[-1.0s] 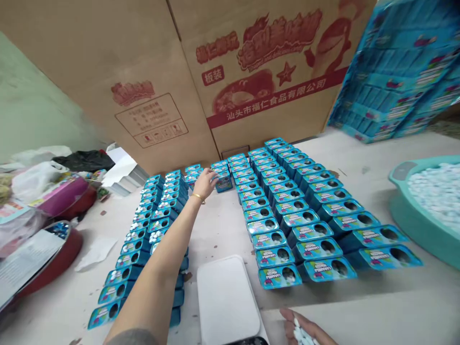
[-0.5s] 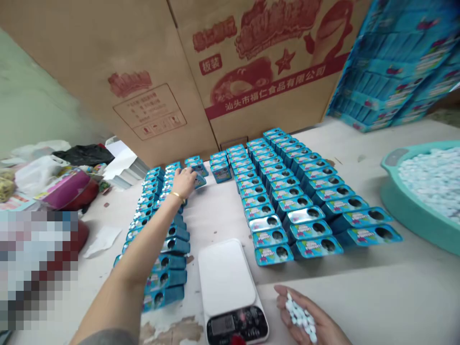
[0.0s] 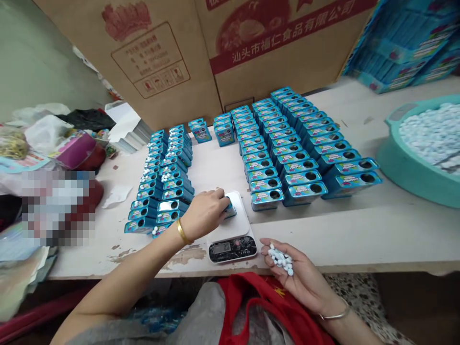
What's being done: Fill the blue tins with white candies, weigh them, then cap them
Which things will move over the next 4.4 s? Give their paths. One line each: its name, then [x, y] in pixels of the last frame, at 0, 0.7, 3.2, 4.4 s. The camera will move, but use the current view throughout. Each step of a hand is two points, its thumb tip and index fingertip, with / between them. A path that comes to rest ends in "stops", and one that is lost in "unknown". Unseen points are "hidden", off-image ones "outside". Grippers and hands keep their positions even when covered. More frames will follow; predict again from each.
blue candy tin: [226, 208] [227, 141] stops
blue candy tin: [201, 133] [201, 133] [197, 140] [222, 213]
handful of white candies: [281, 260] hidden hidden [294, 288]
left hand: [230, 211]/[223, 208] [286, 279]/[285, 277] [198, 140]/[196, 140] [286, 282]/[284, 277]
right hand: [271, 246]/[263, 240] [275, 261]/[267, 253] unknown

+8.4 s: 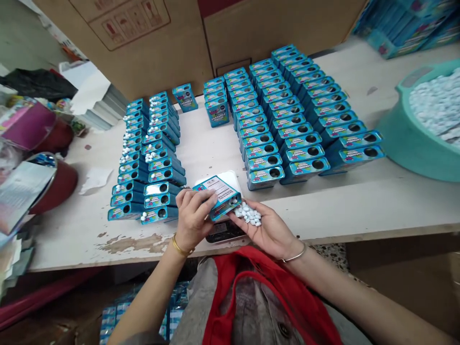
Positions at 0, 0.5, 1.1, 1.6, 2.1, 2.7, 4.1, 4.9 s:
handful of white candies: [248, 214] [263, 221] [279, 238] [272, 236] [261, 223] [261, 221] [276, 232] [273, 231]
left hand: [214, 209]/[219, 200] [217, 206]/[204, 186] [275, 246]/[274, 242] [268, 243]/[267, 242] [254, 230]/[256, 228] [250, 220]/[254, 213] [186, 196]/[186, 199] [222, 207]/[211, 180]
right hand: [245, 203]/[240, 197] [260, 210]/[250, 206] [269, 228]/[262, 220] [263, 226]/[256, 219] [256, 211]/[251, 205] [255, 206]/[246, 196] [273, 218]/[266, 214] [266, 218]/[260, 214]

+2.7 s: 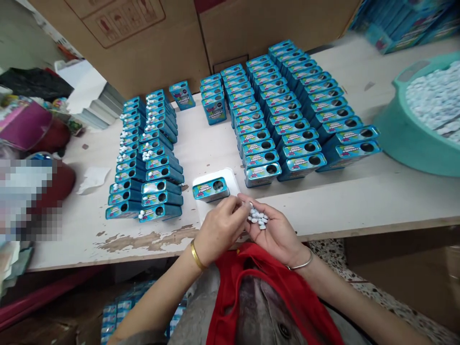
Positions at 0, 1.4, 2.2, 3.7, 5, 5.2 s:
blue candy tin: [211, 190] [211, 190] [211, 192] [213, 118] stops
blue candy tin: [182, 95] [182, 95] [182, 95] [171, 99] [213, 192] [213, 192]
handful of white candies: [257, 218] [273, 228] [269, 227] [269, 201] [276, 246] [275, 244]
left hand: [247, 217]/[251, 209] [182, 193]/[182, 196] [218, 204]/[207, 177] [171, 102]/[168, 96] [184, 213]/[185, 210] [187, 210]/[188, 206]
right hand: [251, 202]/[242, 193] [269, 215]/[262, 210] [263, 214]/[257, 210] [264, 190]/[258, 192] [272, 233]/[263, 228] [270, 232]/[261, 226]

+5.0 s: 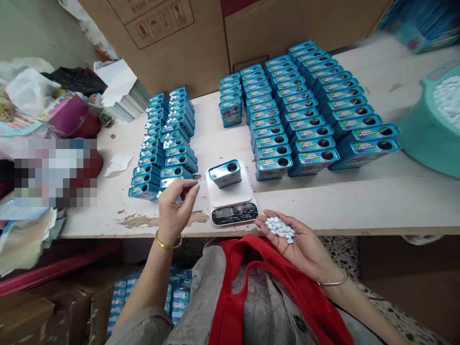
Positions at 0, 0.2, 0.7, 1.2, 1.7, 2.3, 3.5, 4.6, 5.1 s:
blue candy tin: [225, 173] [225, 173] [222, 171] [221, 169] [218, 170] [220, 137] [234, 119] stops
blue candy tin: [168, 195] [168, 195] [168, 195] [168, 195] [168, 195] [168, 195] [175, 195] [225, 174] [225, 174]
handful of white candies: [280, 229] [279, 227] [265, 213] [254, 193] [251, 194] [252, 193] [255, 215] [275, 217] [272, 213]
left hand: [198, 189]/[199, 186] [201, 187]/[202, 184] [228, 184]/[215, 159] [222, 183]/[228, 176] [221, 186]/[229, 179] [222, 144]/[218, 131] [177, 204]/[175, 204] [188, 170]/[186, 164] [205, 179]/[208, 172]
right hand: [277, 218]/[268, 212] [276, 217]/[267, 210] [261, 201]/[254, 198] [249, 180]/[243, 180] [245, 180]/[238, 181] [246, 180]/[240, 181] [248, 205]/[244, 202] [270, 207]/[264, 202] [268, 204]/[262, 199]

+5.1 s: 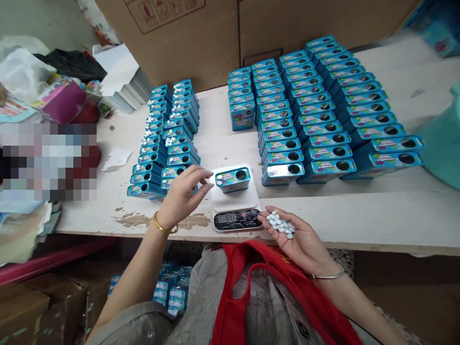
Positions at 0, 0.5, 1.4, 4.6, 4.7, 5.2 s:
handful of white candies: [280, 224] [257, 204] [254, 200] [384, 190] [343, 200] [322, 210]
left hand: [212, 185]/[215, 177] [237, 193]/[242, 178] [226, 194]/[241, 189] [187, 185]/[186, 176] [189, 186]/[188, 177] [199, 184]/[199, 176]
right hand: [277, 214]/[270, 208] [256, 188]/[253, 184] [249, 186]/[247, 181] [368, 186]/[358, 176] [339, 192]/[331, 184] [253, 181]/[244, 183]

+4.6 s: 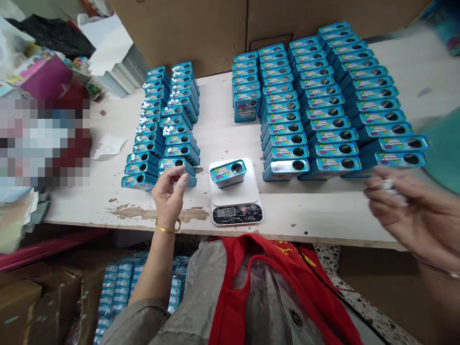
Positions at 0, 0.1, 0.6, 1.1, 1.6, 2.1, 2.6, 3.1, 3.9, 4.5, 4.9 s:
blue candy tin: [229, 173] [229, 173] [229, 173] [229, 173] [230, 143] [246, 117] stops
blue candy tin: [180, 178] [180, 178] [180, 178] [180, 178] [180, 178] [180, 178] [178, 181] [240, 173] [234, 175] [230, 172] [230, 170]
handful of white candies: [392, 190] [349, 198] [326, 208] [308, 215] [293, 221] [295, 222] [284, 228] [287, 238] [285, 209] [255, 200] [250, 186]
left hand: [187, 178]/[185, 169] [188, 178]/[187, 169] [200, 178]/[200, 168] [206, 174]/[208, 164] [236, 148]/[238, 135] [229, 123]/[232, 108] [183, 186]/[181, 187] [246, 179]/[241, 172] [192, 181]/[190, 180] [236, 182]/[228, 163] [227, 180]/[226, 169]
right hand: [375, 185]/[366, 174] [346, 190]/[338, 182] [259, 177]/[249, 178] [251, 174]/[245, 169] [283, 203]/[276, 211] [283, 206]/[275, 212] [274, 213]/[268, 217] [279, 221]/[271, 224] [274, 210]/[270, 208] [250, 188]/[244, 193] [226, 182]/[218, 173]

